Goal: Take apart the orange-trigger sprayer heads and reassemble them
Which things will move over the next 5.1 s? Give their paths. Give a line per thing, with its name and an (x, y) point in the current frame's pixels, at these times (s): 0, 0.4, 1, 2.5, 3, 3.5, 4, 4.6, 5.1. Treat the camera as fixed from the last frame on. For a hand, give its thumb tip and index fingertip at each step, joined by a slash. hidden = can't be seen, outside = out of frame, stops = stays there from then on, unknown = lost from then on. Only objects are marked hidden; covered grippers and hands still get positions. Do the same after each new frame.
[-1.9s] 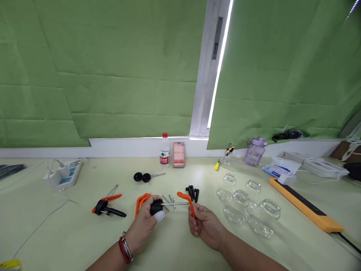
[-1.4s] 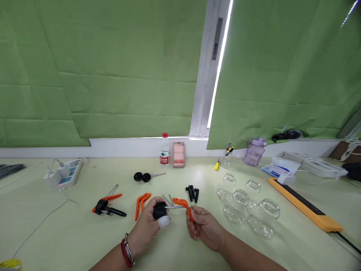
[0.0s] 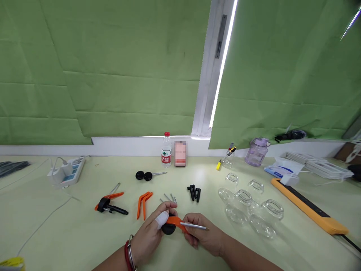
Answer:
black sprayer head with metal rod: (169, 227) (156, 210) (152, 206) (166, 218) (172, 224) (174, 228) (170, 227) (172, 229) (172, 231)
orange trigger lever: (177, 221) (164, 202) (161, 199) (174, 210) (176, 215) (173, 221) (170, 223) (168, 226) (165, 227)
metal pivot bolt: (173, 198) (173, 198) (173, 198) (165, 250) (174, 208) (171, 210) hidden hidden hidden
left hand: (168, 210)/(176, 207) (156, 197)/(161, 196) (151, 194)/(156, 193) (164, 203)/(170, 204) (170, 209)/(176, 212) (172, 212)/(179, 215) (169, 210)/(177, 210) (184, 240)/(189, 214) (182, 233)/(185, 221)
right hand: (183, 224)/(187, 233) (183, 210)/(181, 212) (179, 205)/(174, 209) outside (177, 203)/(174, 202) (174, 209)/(170, 209) (173, 221)/(168, 220) (176, 236)/(167, 229) (172, 236)/(164, 226)

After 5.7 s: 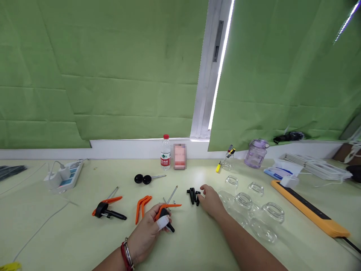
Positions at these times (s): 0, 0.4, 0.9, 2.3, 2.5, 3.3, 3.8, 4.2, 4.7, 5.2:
black sprayer head with metal rod: (165, 215) (161, 213) (159, 209) (157, 212) (157, 212) (158, 216) (162, 206) (165, 205) (164, 207) (166, 209)
orange trigger lever: (166, 206) (163, 205) (160, 200) (160, 200) (160, 200) (162, 202) (158, 205) (160, 203) (162, 201) (165, 202)
black plastic nozzle tube: (198, 198) (203, 194) (197, 195) (176, 220) (176, 219) (173, 222) (174, 228) (175, 234) (174, 238) (173, 241)
left hand: (170, 217)/(172, 211) (169, 214)/(168, 207) (165, 209)/(164, 205) (167, 219)/(166, 211) (167, 220)/(166, 212) (168, 221)/(161, 200) (171, 229)/(160, 195) (176, 240)/(163, 195) (178, 243)/(169, 199) (173, 245)/(170, 201)
right hand: (201, 194)/(201, 190) (205, 196)/(203, 190) (197, 197)/(191, 191) (179, 223)/(171, 221) (179, 223)/(171, 220) (177, 226)/(165, 218) (170, 224)/(169, 218) (171, 230)/(169, 221) stops

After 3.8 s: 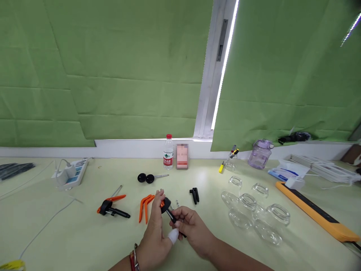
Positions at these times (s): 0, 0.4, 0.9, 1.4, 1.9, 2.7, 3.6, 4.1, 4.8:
black sprayer head with metal rod: (165, 205) (169, 204) (167, 206) (169, 208) (171, 209) (170, 214) (166, 224) (168, 234) (168, 235)
orange trigger lever: (162, 204) (163, 202) (165, 200) (168, 201) (170, 201) (172, 205) (161, 231) (154, 248) (154, 249)
black plastic nozzle tube: (178, 227) (178, 233) (177, 237) (177, 240) (178, 243) (175, 241) hidden hidden hidden
small metal nut: (178, 206) (178, 206) (178, 206) (178, 206) (178, 206) (178, 206) (180, 210) (181, 212) (183, 216)
left hand: (174, 228)/(164, 194) (179, 238)/(167, 194) (181, 242)/(173, 199) (176, 244)/(174, 200) (181, 257)/(176, 201) (178, 254)/(171, 199) (173, 232)/(175, 211) (168, 216)/(175, 213) (170, 219)/(175, 215)
right hand: (174, 223)/(172, 217) (175, 229)/(173, 220) (174, 229)/(171, 220) (173, 229)/(171, 220) (174, 232)/(169, 225) (182, 219)/(178, 218) (184, 212)/(182, 216) (184, 213)/(180, 216) (185, 217)/(182, 217)

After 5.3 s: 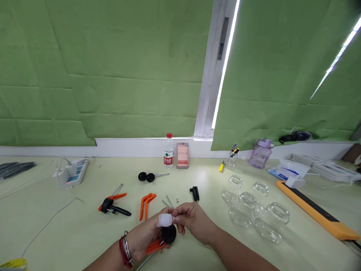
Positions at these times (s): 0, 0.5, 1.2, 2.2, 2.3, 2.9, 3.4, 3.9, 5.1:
right hand: (174, 220)/(173, 221) (173, 225)/(170, 226) (170, 227)/(171, 228) (171, 227)/(167, 228) (171, 226)/(167, 228) (172, 227)/(171, 225) (173, 225)/(168, 226) (173, 232)/(172, 227) (171, 236)/(171, 226)

